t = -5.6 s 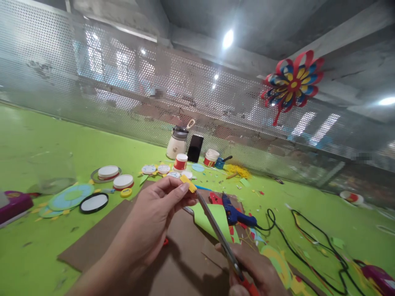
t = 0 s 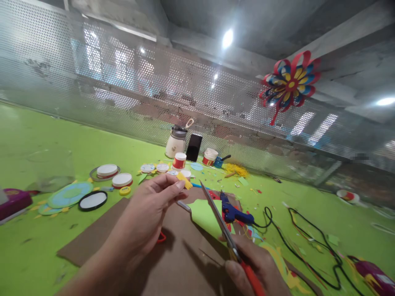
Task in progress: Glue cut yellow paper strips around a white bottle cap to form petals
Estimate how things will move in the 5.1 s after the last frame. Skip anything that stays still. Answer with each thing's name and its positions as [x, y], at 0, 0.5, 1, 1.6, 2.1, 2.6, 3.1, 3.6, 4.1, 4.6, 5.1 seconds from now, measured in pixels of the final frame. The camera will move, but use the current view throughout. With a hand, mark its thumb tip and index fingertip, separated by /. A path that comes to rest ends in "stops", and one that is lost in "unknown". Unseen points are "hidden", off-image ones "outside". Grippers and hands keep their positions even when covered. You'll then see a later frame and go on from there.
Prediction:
small yellow paper strip: [185, 181] [195, 188] [200, 191] [200, 192] [200, 193] [198, 194] [197, 195] [197, 196] [199, 199] [200, 202] [222, 256]
red and yellow handled scissors: [233, 248] [233, 253] [233, 255] [234, 258] [234, 258] [231, 256] [232, 258] [230, 257] [230, 256] [237, 239] [244, 218]
left hand: [189, 183]/[185, 188] [198, 191]/[196, 198] [203, 192]/[201, 200] [203, 192]/[199, 202] [203, 193]/[200, 202] [205, 196]/[200, 203] [202, 196]/[197, 202] [201, 198]/[197, 203] [204, 198]/[199, 207] [203, 206]/[199, 210] [230, 260]/[224, 266]
right hand: [225, 264]/[218, 241] [231, 276]/[215, 252] unknown

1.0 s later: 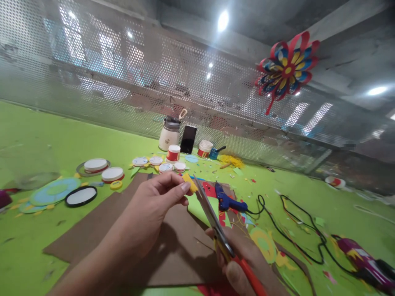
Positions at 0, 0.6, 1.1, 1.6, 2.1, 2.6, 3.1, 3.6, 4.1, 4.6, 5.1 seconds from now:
small yellow paper strip: [190, 183] [190, 184] [190, 184] [187, 186] [187, 187] [187, 187] [189, 191] [190, 193] [212, 245] [217, 243] [221, 225]
red and yellow handled scissors: [224, 243] [225, 246] [225, 246] [222, 244] [223, 246] [221, 245] [221, 244] [228, 228] [235, 208] [236, 208] [248, 210]
left hand: [193, 183]/[191, 192] [193, 184]/[189, 194] [193, 184]/[190, 194] [195, 187]/[189, 195] [192, 188]/[187, 194] [191, 190]/[187, 195] [194, 190]/[189, 199] [193, 198]/[189, 202] [220, 249]/[214, 255] [212, 238]/[217, 254] [227, 234]/[220, 241]

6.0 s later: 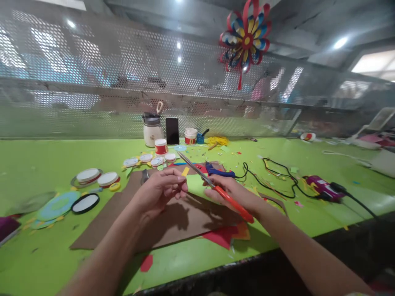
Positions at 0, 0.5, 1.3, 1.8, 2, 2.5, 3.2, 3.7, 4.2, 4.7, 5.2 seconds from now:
small yellow paper strip: [186, 171] [179, 173] [181, 175] [182, 176] [182, 176] [181, 176] [181, 177] [182, 176] [176, 168] [156, 170] outside
red and yellow handled scissors: [209, 182] [212, 191] [211, 191] [211, 191] [211, 192] [212, 193] [212, 194] [212, 193] [216, 185] [206, 197] [206, 199]
left hand: [187, 179]/[182, 182] [181, 179]/[178, 180] [183, 181]/[181, 182] [184, 182]/[182, 182] [184, 182]/[182, 183] [182, 182]/[181, 183] [183, 182]/[182, 183] [183, 182]/[181, 183] [179, 173]/[176, 177] [157, 181]/[152, 184] outside
right hand: [206, 195]/[206, 191] [211, 205]/[212, 204] [210, 205]/[204, 200] [209, 205]/[201, 196] [209, 205]/[201, 195] [210, 204]/[203, 196] [210, 206]/[203, 196] [210, 204]/[203, 196] [208, 190]/[210, 182] [210, 207]/[207, 193] [129, 276]/[139, 254]

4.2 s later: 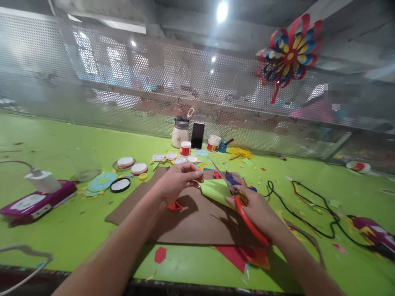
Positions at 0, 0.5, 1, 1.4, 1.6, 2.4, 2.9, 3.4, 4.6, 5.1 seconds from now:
small yellow paper strip: [201, 169] [185, 167] [94, 250] [72, 234] [73, 223] [126, 236] [133, 237] [138, 244] hidden hidden
red and yellow handled scissors: [236, 195] [223, 206] stops
brown cardboard sheet: [188, 214] [188, 214] [188, 214] [188, 214] [188, 214] [187, 209] [191, 205] [194, 211] [196, 211] [193, 213]
left hand: [204, 174]/[200, 177] [184, 177]/[179, 178] [95, 264]/[81, 279] [76, 243]/[62, 255] [79, 232]/[66, 242] [129, 245]/[119, 253] [134, 243]/[124, 250] [135, 252]/[130, 257] [148, 238]/[144, 241] [150, 239]/[147, 242]
right hand: [227, 198]/[230, 191] [226, 216]/[224, 201] [148, 257]/[157, 240] [142, 236]/[146, 240] [143, 233]/[141, 235] [158, 218]/[160, 220] [160, 212]/[162, 209] [169, 232]/[170, 231] [170, 227]/[171, 225] [172, 233]/[168, 236]

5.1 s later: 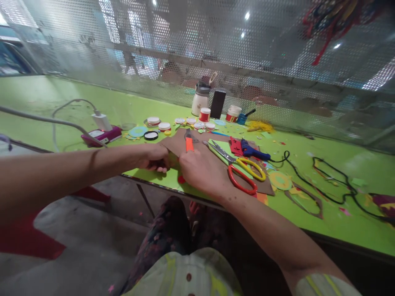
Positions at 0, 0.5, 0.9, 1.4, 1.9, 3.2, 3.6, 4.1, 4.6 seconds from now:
brown cardboard sheet: [205, 156] [205, 155] [205, 154] [204, 156] [193, 156] stops
left hand: [171, 168]/[169, 167] [175, 168]/[173, 167] [175, 168]/[175, 167] [162, 162]/[161, 163] [202, 134]/[204, 133] [204, 139]/[208, 139] [208, 138]/[213, 142] [211, 144]/[213, 149] [208, 141]/[212, 145]
right hand: [188, 164]/[184, 168] [186, 163]/[186, 164] [182, 168]/[185, 170] [173, 174]/[183, 173] unknown

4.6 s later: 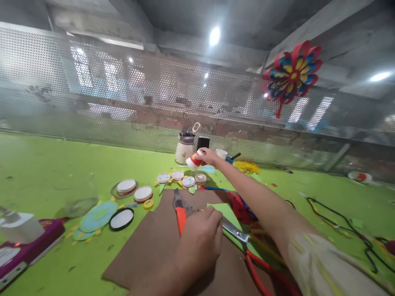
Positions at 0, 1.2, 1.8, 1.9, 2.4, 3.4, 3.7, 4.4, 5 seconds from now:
red and white paper cup: [196, 160] [264, 193] [216, 166] [212, 166] [194, 165] [209, 170] [202, 163] [252, 175] [281, 225]
red and white paper cup: hidden [231, 198] [235, 219] [231, 221] [233, 228] [214, 204] [218, 210] [201, 192] [210, 200]
left hand: [220, 222]/[225, 226] [226, 207]/[214, 184] [219, 204]/[231, 201] [217, 204]/[231, 201] [217, 204]/[233, 202] [208, 195]/[214, 194] [212, 198]/[217, 197] [194, 188]/[201, 182] [201, 193]/[205, 189]
right hand: [195, 156]/[195, 154] [270, 187]/[263, 187] [215, 161]/[216, 156] unknown

